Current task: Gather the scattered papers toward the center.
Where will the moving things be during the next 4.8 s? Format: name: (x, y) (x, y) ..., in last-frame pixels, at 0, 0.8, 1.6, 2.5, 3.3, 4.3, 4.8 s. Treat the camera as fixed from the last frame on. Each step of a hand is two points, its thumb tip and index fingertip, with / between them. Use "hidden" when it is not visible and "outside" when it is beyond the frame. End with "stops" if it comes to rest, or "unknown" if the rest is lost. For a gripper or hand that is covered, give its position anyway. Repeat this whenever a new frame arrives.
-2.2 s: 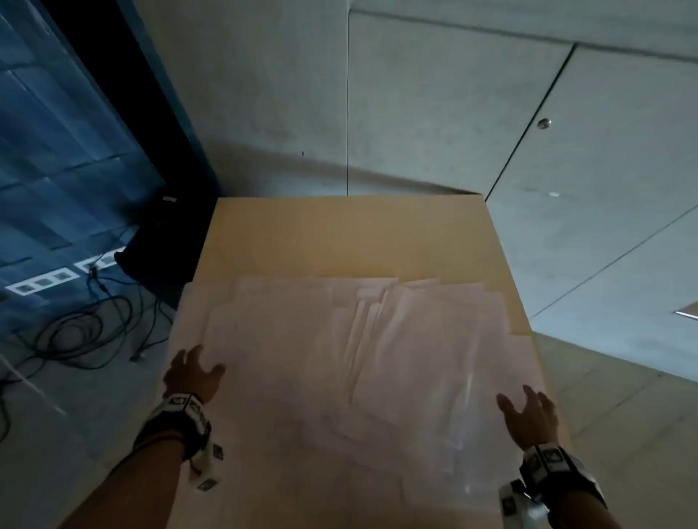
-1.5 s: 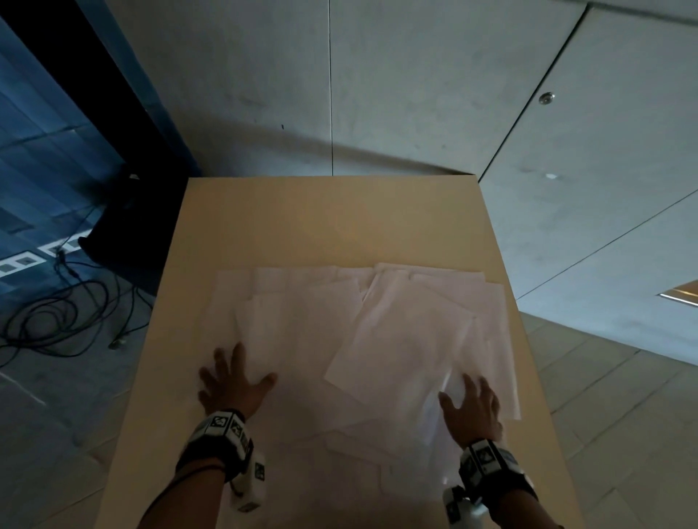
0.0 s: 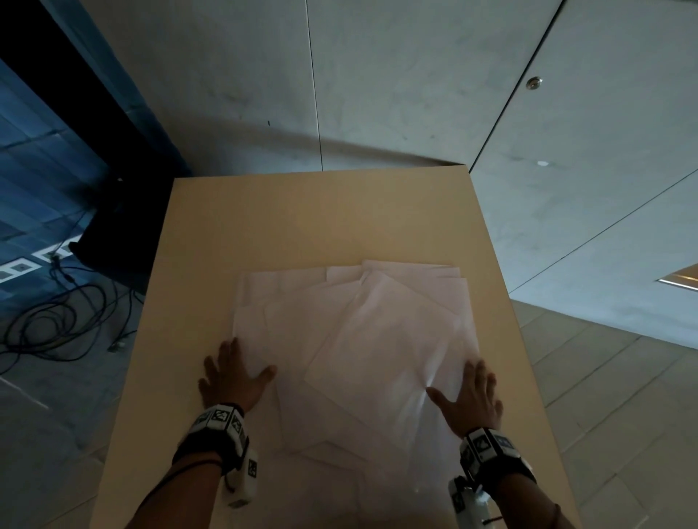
stack of white paper sheets: (354, 387) (351, 390) (353, 396) (351, 408) (350, 399) (354, 395) (357, 392)
left hand: (276, 366)/(235, 339) (275, 359)/(240, 345) (273, 398)/(235, 384) (275, 408)/(231, 387) (285, 391)/(258, 370) (292, 361)/(265, 354) (301, 359)/(281, 349)
right hand: (429, 386)/(473, 360) (430, 363)/(454, 355) (437, 394)/(464, 382) (432, 404)/(455, 390) (433, 387)/(460, 371) (404, 365)/(425, 356) (411, 370)/(432, 357)

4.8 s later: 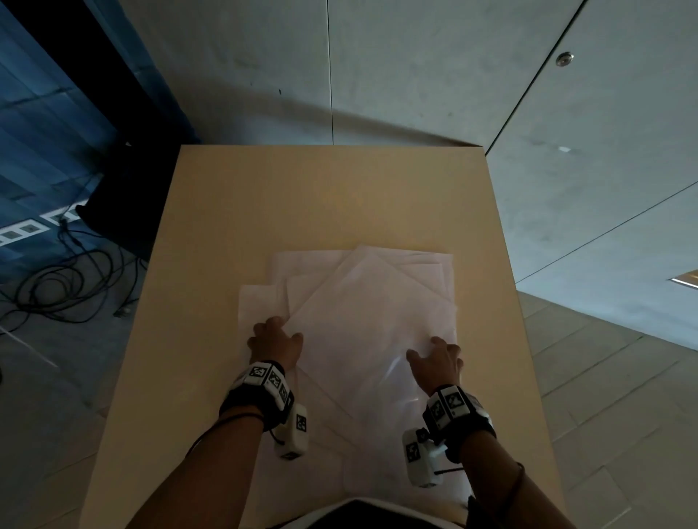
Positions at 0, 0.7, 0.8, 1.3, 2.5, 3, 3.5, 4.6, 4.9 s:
left hand: (301, 334)/(281, 323) (316, 371)/(292, 360) (310, 372)/(289, 364) (316, 368)/(291, 356) (311, 340)/(297, 337) (324, 344)/(289, 322) (312, 351)/(278, 330) (308, 372)/(291, 344) (300, 357)/(277, 329)
right hand: (410, 352)/(432, 340) (398, 376)/(415, 366) (408, 379)/(430, 365) (417, 375)/(439, 370) (412, 352)/(431, 344) (397, 351)/(430, 334) (412, 359)/(448, 341) (422, 378)/(441, 352) (430, 356)/(454, 337)

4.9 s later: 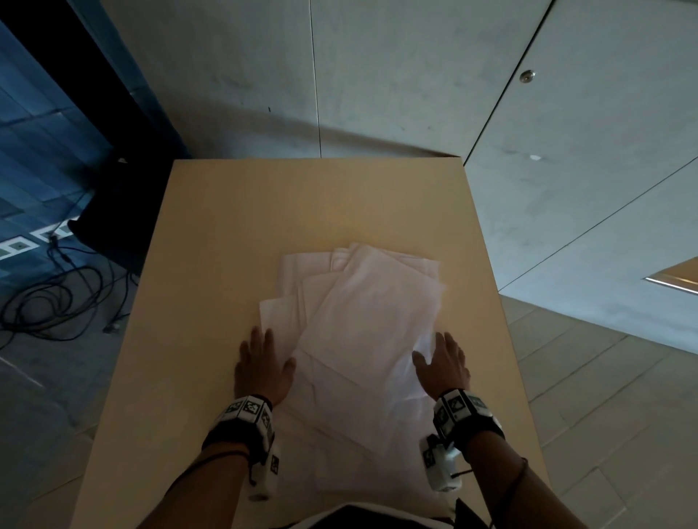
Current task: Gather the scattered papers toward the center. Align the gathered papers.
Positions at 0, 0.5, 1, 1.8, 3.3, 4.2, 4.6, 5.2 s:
left hand: (292, 358)/(269, 331) (297, 341)/(284, 321) (295, 352)/(281, 337) (305, 428)/(282, 405) (309, 372)/(293, 348) (304, 337)/(286, 327) (312, 316)/(295, 305) (316, 301)/(292, 281)
right hand: (417, 352)/(439, 334) (407, 345)/(424, 327) (404, 346)/(423, 333) (415, 410)/(427, 394) (408, 361)/(416, 354) (410, 338)/(424, 329) (404, 307)/(420, 301) (406, 294)/(422, 288)

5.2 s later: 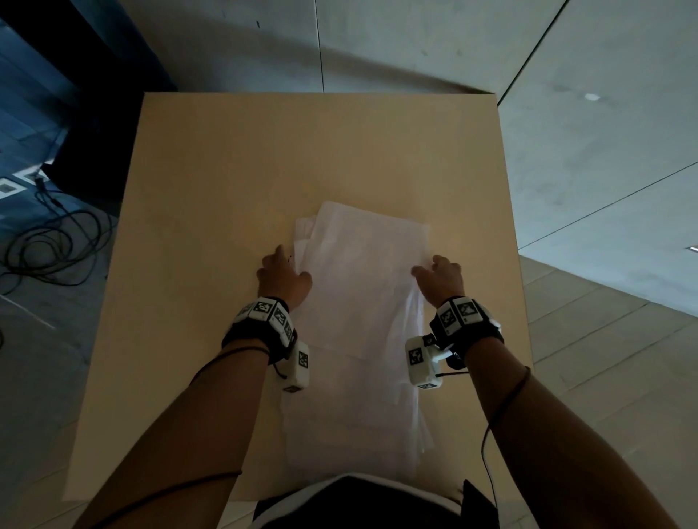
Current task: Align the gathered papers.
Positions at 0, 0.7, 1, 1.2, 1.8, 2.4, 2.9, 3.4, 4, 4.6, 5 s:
stack of white paper sheets: (356, 333) (359, 342) (363, 341) (360, 342) (362, 352) (362, 360) (363, 363) (362, 356) stops
left hand: (309, 274)/(283, 250) (298, 315)/(276, 301) (317, 320)/(299, 301) (308, 336)/(290, 316) (304, 350)/(287, 335) (308, 388)/(283, 364) (293, 359)/(283, 344) (308, 367)/(292, 348) (303, 394)/(286, 369) (317, 422)/(299, 396) (320, 419)/(303, 393)
right hand: (412, 269)/(432, 261) (417, 312)/(433, 305) (409, 319)/(419, 313) (413, 330)/(429, 319) (415, 349)/(432, 341) (411, 381)/(431, 366) (411, 383)/(411, 384) (406, 378)/(422, 361) (404, 388)/(414, 374) (414, 412)/(416, 401) (410, 413)/(412, 415)

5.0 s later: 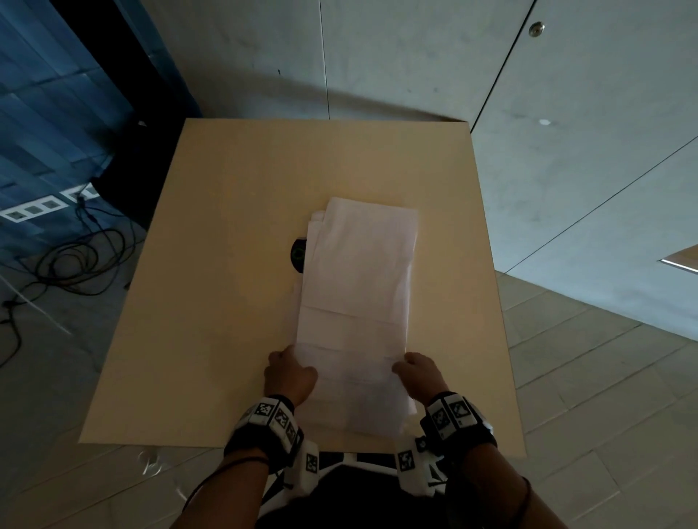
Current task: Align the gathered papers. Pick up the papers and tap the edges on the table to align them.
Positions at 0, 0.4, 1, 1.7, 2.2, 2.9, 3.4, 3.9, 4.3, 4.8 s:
stack of white paper sheets: (356, 317) (355, 314) (352, 306) (355, 303) (348, 305) (351, 292) (351, 224) (384, 139) (375, 187) (378, 185)
left hand: (313, 368)/(300, 353) (293, 346)/(291, 316) (290, 290)/(281, 278) (313, 301)/(300, 281) (317, 305)/(301, 282) (300, 294)/(292, 282) (309, 271)/(297, 245) (305, 221)/(301, 213) (303, 231)/(288, 234) (306, 219)/(289, 210)
right hand: (393, 367)/(396, 373) (400, 316)/(409, 314) (400, 283)/(419, 286) (377, 284)/(401, 288) (359, 285)/(379, 291) (361, 295)/(368, 288) (379, 259)/(379, 252) (409, 218)/(410, 195) (402, 232)/(404, 216) (411, 232)/(412, 216)

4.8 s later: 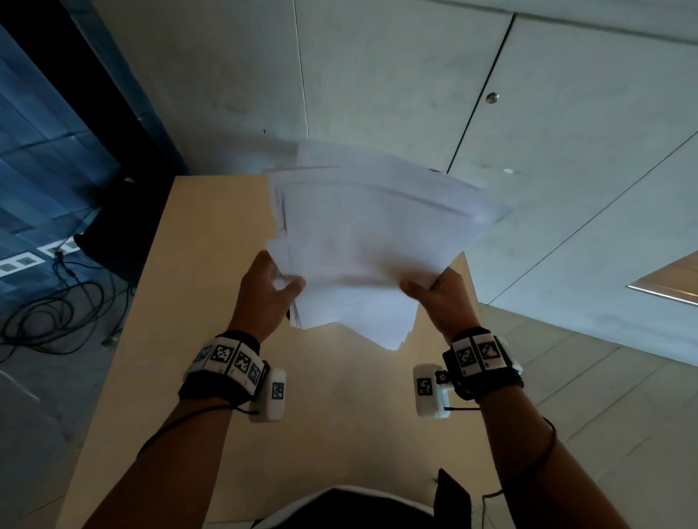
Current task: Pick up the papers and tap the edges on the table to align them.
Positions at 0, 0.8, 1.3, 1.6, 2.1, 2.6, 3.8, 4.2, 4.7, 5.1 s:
stack of white paper sheets: (369, 242) (372, 250) (371, 261) (373, 239) (359, 274) (357, 267) (356, 268) (354, 282) (352, 291) (353, 283)
left hand: (302, 277)/(285, 269) (287, 282)/(284, 265) (307, 298)/(301, 283) (309, 287)/(304, 274) (311, 292)/(299, 282) (305, 297)/(296, 280) (294, 284)/(291, 282) (298, 292)/(297, 278) (298, 286)/(293, 270) (295, 283)/(285, 262)
right hand: (401, 284)/(402, 270) (407, 294)/(404, 287) (407, 292)/(405, 283) (407, 290)/(404, 283) (400, 297)/(400, 287) (403, 302)/(403, 295) (413, 296)/(408, 297) (407, 299)/(404, 300) (411, 298)/(408, 290) (413, 294)/(411, 287)

